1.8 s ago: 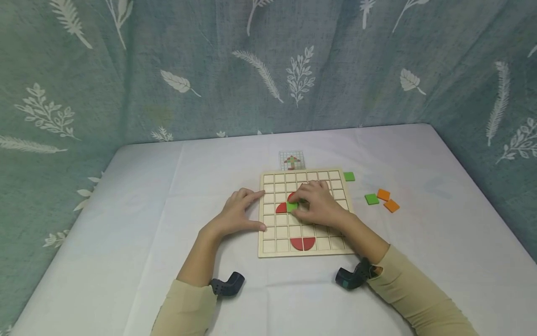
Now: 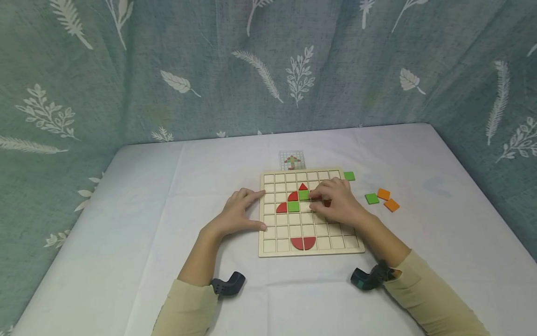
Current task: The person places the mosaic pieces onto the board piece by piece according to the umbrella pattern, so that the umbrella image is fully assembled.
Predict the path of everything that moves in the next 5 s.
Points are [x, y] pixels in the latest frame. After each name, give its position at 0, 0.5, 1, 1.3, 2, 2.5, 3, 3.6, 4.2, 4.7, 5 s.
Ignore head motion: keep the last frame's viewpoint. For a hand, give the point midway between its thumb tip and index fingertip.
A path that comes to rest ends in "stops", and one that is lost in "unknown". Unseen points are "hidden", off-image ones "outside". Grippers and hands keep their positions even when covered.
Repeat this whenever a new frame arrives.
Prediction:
green square tile: [372, 199] [372, 199] [372, 199] [372, 199] [373, 199] [372, 200] [367, 203] [357, 202] [345, 201] [334, 200] [325, 201]
right hand: [299, 201] [313, 200] [332, 202] [343, 201] [359, 199] [359, 200] [354, 204] [345, 203] [333, 202] [322, 201] [312, 203]

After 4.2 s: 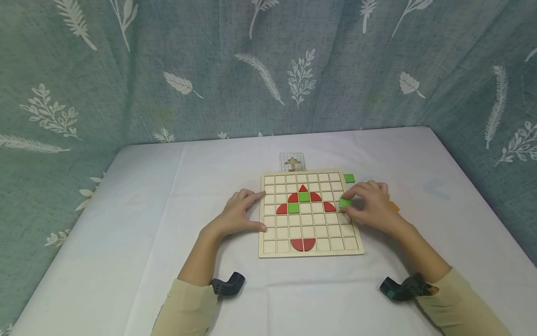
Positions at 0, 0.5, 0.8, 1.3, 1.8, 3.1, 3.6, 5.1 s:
green square tile: [345, 203] [334, 201] [325, 203] [317, 206] stops
right hand: [333, 203] [322, 202] [313, 204] [305, 205] [305, 206] [320, 194] [329, 186] [342, 184]

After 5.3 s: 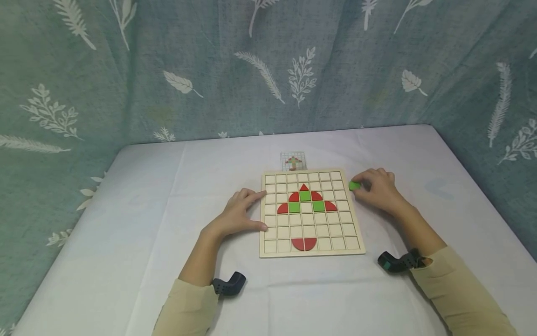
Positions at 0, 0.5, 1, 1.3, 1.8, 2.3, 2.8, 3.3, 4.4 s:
green square tile: [354, 186] [354, 189] [345, 192] [336, 194] [323, 199] [314, 208] [309, 216] stops
right hand: [344, 185] [342, 188] [334, 192] [325, 194] [312, 200] [302, 208] [297, 217] [298, 218] [303, 214]

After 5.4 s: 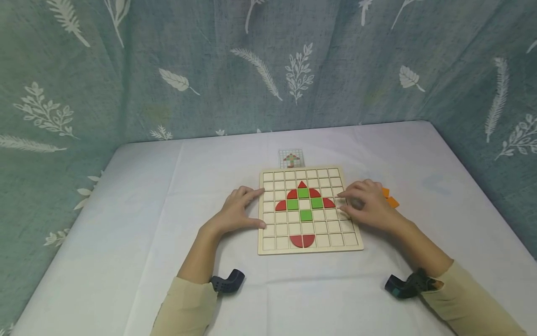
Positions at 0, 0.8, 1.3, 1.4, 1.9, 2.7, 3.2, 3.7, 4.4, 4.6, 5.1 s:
orange square tile: [385, 192] [385, 192] [385, 192] [382, 191] [382, 190] [368, 189] [358, 187] [347, 185] [329, 186] [324, 188] [311, 195]
right hand: [330, 202] [354, 195] [365, 192] [367, 192] [370, 190] [357, 189] [346, 187] [335, 186] [316, 188] [310, 189] [296, 197]

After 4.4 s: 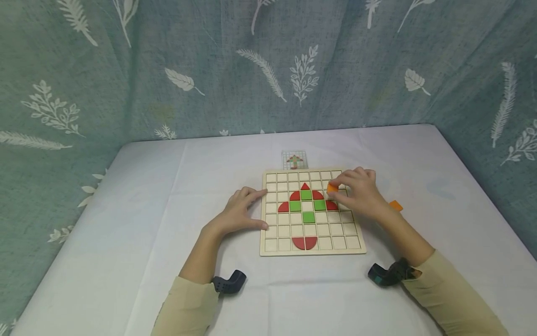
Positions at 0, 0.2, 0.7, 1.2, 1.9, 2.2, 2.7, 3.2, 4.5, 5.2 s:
orange square tile: [333, 189] [328, 190] [314, 197] [307, 205] stops
right hand: [320, 190] [314, 191] [299, 199] [293, 206] [295, 206] [298, 204] [307, 204] [317, 205] [354, 206] [377, 208]

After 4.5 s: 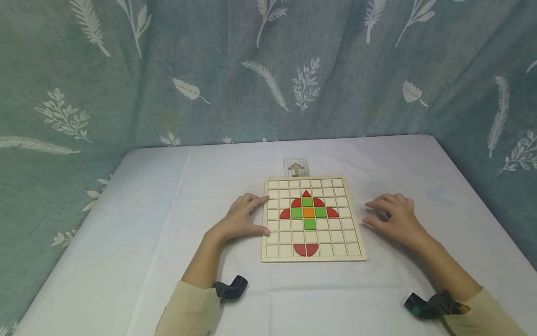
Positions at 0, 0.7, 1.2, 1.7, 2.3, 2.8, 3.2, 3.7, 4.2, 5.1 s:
orange square tile: hidden [395, 213] [394, 213] [393, 213] [385, 211] [373, 210] [364, 210] [351, 212] [338, 214] [315, 226]
right hand: [354, 213] [377, 214] [381, 214] [381, 213] [371, 212] [360, 210] [351, 210] [338, 212] [325, 216] [301, 228]

